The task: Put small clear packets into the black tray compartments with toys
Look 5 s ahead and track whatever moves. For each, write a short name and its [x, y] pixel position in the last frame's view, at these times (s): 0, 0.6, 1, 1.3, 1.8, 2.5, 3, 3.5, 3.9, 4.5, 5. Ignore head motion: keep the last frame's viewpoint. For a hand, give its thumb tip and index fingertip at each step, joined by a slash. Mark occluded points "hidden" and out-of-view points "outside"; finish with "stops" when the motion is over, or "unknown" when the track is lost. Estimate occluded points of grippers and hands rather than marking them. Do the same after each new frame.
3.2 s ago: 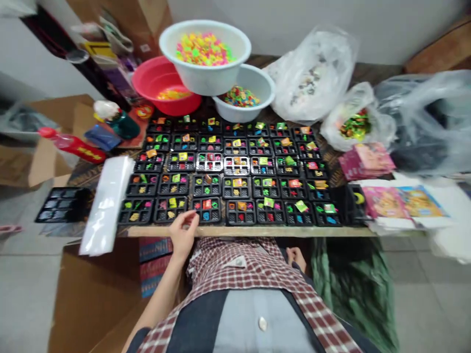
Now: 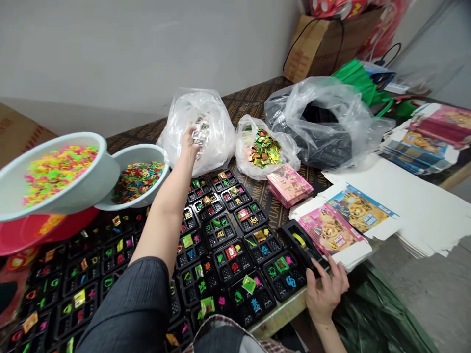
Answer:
bunch of small clear packets: [199, 132] [193, 217] [186, 310] [171, 330] outside outside outside outside [205, 351] [197, 342] [196, 339]
small clear packet: hidden hidden hidden [244, 284] [265, 289] hidden hidden hidden hidden hidden hidden
small clear packet: hidden hidden hidden hidden hidden hidden [213, 317] [240, 321] [234, 334] stops
small clear packet: hidden hidden hidden hidden hidden hidden hidden hidden [218, 294] [220, 280] [222, 270]
left hand: [196, 124]/[198, 125] [191, 211]/[193, 198] [187, 305]/[184, 281] [174, 324]/[172, 302] outside/[204, 322] outside/[216, 336] outside/[217, 321] outside/[202, 319] [210, 352]/[213, 322] [199, 327]/[200, 304] [198, 324]/[199, 304]
right hand: [307, 269]/[308, 261] [252, 272]/[249, 253] [200, 320]/[206, 302] [250, 284]/[246, 281] [266, 285]/[254, 275] [224, 293]/[233, 289] [219, 282]/[223, 281] [240, 299]/[239, 304] [215, 278]/[218, 279] [200, 310]/[206, 297] [241, 247]/[240, 251]

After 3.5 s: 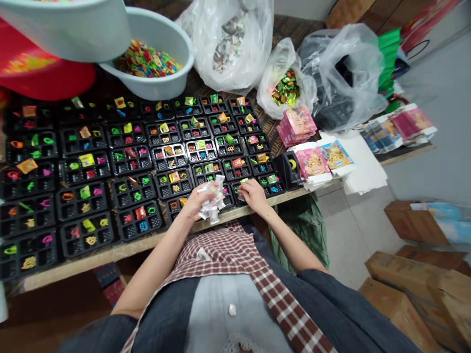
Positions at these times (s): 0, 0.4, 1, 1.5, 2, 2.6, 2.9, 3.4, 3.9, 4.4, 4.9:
bunch of small clear packets: [212, 200] [219, 199] [211, 197] [209, 196] [217, 200] [201, 200] [202, 202] [187, 196] [203, 190] [213, 193] [224, 196]
left hand: [217, 196]/[216, 186] [226, 196]/[225, 188] [215, 187]/[215, 178] [214, 187]/[213, 179] [223, 191]/[222, 183] [204, 188]/[201, 181] [205, 190]/[202, 182] [185, 181]/[183, 176] [204, 175]/[201, 172] [218, 180]/[215, 174] [233, 188]/[230, 180]
right hand: [239, 189]/[237, 192] [228, 166]/[227, 171] [220, 175]/[219, 176] [245, 160]/[243, 164] [219, 166]/[219, 168] [219, 191]/[220, 180] [217, 182]/[216, 186] [209, 196]/[206, 199] [216, 194]/[208, 196] [267, 181]/[264, 182] [231, 175]/[231, 182]

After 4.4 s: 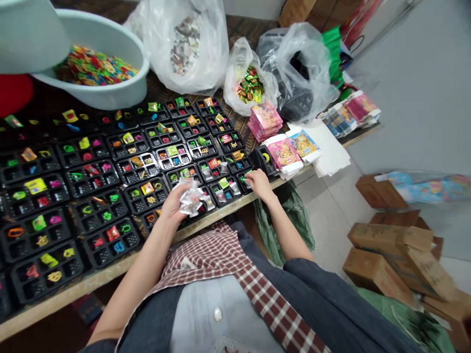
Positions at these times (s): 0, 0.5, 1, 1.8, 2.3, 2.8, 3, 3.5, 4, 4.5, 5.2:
bunch of small clear packets: [191, 199] [202, 200] [196, 199] [196, 200] [188, 200] [190, 198] [185, 196] [173, 196] [179, 198] [185, 191] [176, 187]
left hand: [193, 185]/[190, 179] [209, 191]/[207, 183] [200, 187]/[197, 179] [198, 186]/[198, 180] [187, 188]/[188, 179] [190, 184]/[191, 178] [184, 183]/[185, 175] [172, 186]/[172, 175] [178, 187]/[178, 177] [184, 181]/[185, 171] [176, 179]/[176, 167]
right hand: [246, 178]/[243, 179] [206, 178]/[208, 184] [265, 170]/[260, 173] [206, 194]/[200, 194] [232, 153]/[230, 157] [206, 187]/[198, 184] [209, 182]/[201, 181] [199, 207]/[202, 205] [245, 159]/[249, 158] [194, 194]/[181, 196] [228, 141]/[228, 140]

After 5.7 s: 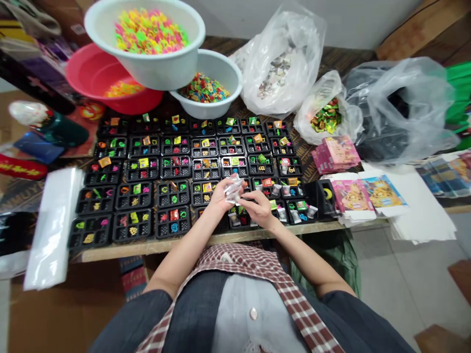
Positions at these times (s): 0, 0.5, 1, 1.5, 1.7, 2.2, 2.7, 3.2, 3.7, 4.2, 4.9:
bunch of small clear packets: [234, 190] [237, 190] [231, 191] [243, 198] [244, 198] [243, 199] [245, 196] [240, 192] [237, 194] [230, 200] [212, 205]
left hand: [236, 181]/[238, 172] [238, 182]/[239, 173] [233, 183]/[232, 175] [247, 196]/[249, 182] [250, 200]/[251, 188] [248, 203]/[252, 192] [252, 197]/[253, 187] [244, 190]/[243, 178] [242, 197]/[242, 180] [235, 201]/[235, 182] [214, 198]/[213, 187]
right hand: [240, 206]/[232, 206] [246, 207]/[241, 204] [308, 156]/[301, 157] [263, 172]/[256, 171] [250, 183]/[246, 183] [248, 185]/[248, 186] [265, 161]/[266, 162] [265, 161]/[261, 158] [237, 184]/[241, 178] [237, 176]/[242, 173] [256, 161]/[252, 160]

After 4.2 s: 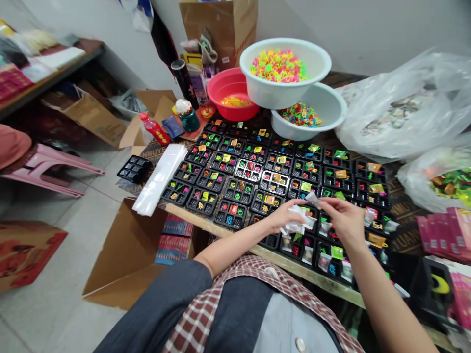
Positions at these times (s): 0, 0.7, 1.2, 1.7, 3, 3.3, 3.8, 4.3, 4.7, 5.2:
bunch of small clear packets: [297, 220] [277, 215] [283, 214] [281, 211] [267, 208] [267, 206] [280, 212] [274, 224] [283, 235] [266, 222]
left hand: [306, 224]/[308, 205] [283, 210]/[282, 200] [293, 216]/[287, 199] [292, 208]/[285, 197] [278, 196]/[273, 193] [277, 201]/[274, 192] [294, 218]/[289, 200] [284, 220]/[282, 208] [299, 242]/[302, 225] [273, 219]/[272, 205]
right hand: [318, 200]/[320, 200] [333, 194]/[329, 191] [289, 207]/[293, 206] [318, 190]/[316, 185] [308, 182]/[306, 184] [300, 183]/[298, 185] [286, 200]/[289, 205] [315, 213]/[314, 215] [283, 221]/[287, 220] [291, 206]/[294, 209]

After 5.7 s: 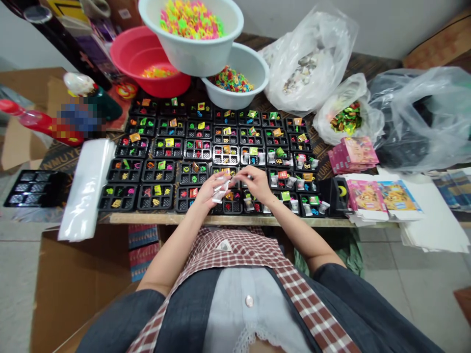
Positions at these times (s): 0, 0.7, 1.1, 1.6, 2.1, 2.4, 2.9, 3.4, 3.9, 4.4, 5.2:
bunch of small clear packets: [221, 190] [222, 191] [205, 186] [211, 184] [210, 179] [215, 180] [203, 182] [206, 183] [209, 171] [194, 180] [177, 196]
left hand: [229, 180]/[223, 173] [226, 178]/[220, 173] [207, 176]/[201, 171] [214, 175]/[207, 170] [216, 176]/[212, 172] [222, 179]/[219, 173] [212, 176]/[208, 173] [210, 173]/[209, 165] [220, 177]/[213, 159] [192, 171]/[188, 164] [176, 196]/[173, 196]
right hand: [233, 177]/[232, 181] [224, 200]/[219, 197] [224, 189]/[223, 192] [214, 199]/[209, 196] [231, 171]/[231, 170] [219, 169]/[220, 172] [207, 172]/[208, 170] [236, 148]/[235, 149] [206, 164]/[209, 168] [203, 158]/[206, 151] [199, 202]/[199, 199]

